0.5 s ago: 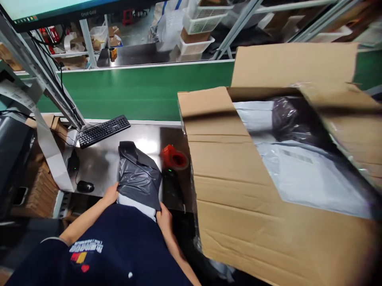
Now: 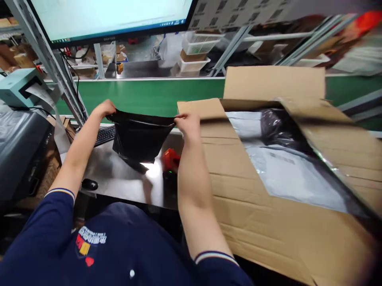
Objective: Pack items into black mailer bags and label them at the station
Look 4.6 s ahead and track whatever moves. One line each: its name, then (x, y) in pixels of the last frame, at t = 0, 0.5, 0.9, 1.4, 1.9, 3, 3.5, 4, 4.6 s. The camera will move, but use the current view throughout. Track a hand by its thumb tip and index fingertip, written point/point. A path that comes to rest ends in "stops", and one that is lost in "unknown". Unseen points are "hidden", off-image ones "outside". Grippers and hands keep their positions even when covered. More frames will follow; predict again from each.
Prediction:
black mailer bag: (141, 138) (139, 152) (137, 159) (138, 160) (137, 162) (137, 160) (135, 158) (136, 162) (138, 165)
left hand: (114, 116)/(116, 114) (113, 167)/(115, 164) (116, 180)/(111, 185) (114, 181)/(110, 185) (113, 187)/(112, 188) (110, 179)/(117, 174) (108, 182)/(118, 177) (107, 181)/(120, 178) (113, 181)/(113, 184)

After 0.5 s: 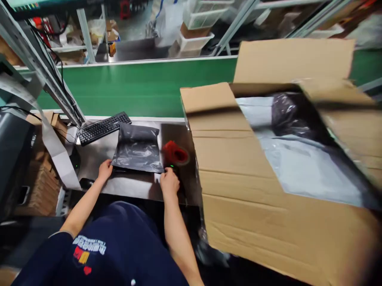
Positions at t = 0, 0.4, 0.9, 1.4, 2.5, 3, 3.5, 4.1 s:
black mailer bag: (138, 149) (136, 155) (137, 157) (136, 158) (136, 156) (134, 154) (134, 158) (137, 162)
left hand: (110, 167)/(113, 163) (115, 179)/(110, 185) (112, 181)/(108, 185) (112, 187)/(111, 188) (108, 179)/(115, 173) (107, 181)/(117, 175) (106, 181)/(119, 176) (112, 182)/(112, 184)
right hand: (163, 180)/(162, 175) (133, 186)/(136, 184) (158, 183)/(162, 190) (113, 189)/(112, 188) unknown

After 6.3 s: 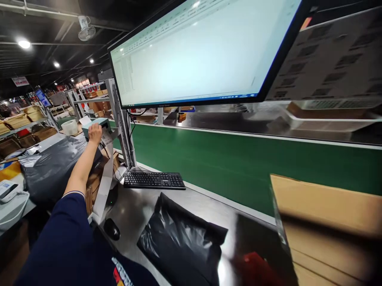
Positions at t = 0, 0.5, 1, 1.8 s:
black mailer bag: (182, 241) (182, 241) (180, 245) (174, 235)
white shipping label: (104, 133) (104, 132) (112, 135) hidden
left hand: (100, 130)/(102, 128) (98, 129)/(100, 127) (118, 141)/(120, 141) (155, 266)/(158, 263)

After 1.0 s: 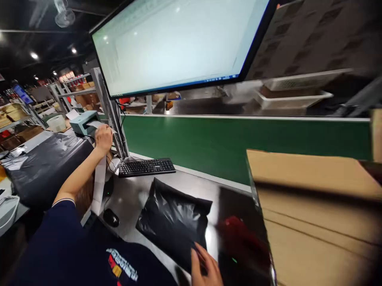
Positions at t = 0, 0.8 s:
black mailer bag: (174, 222) (169, 214)
left hand: (109, 133)/(111, 132) (153, 243)/(156, 240)

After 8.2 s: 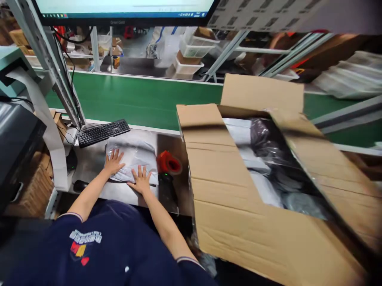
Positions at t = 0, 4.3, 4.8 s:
bulky white plastic parcel with barcode: (131, 160) (109, 155) (109, 155)

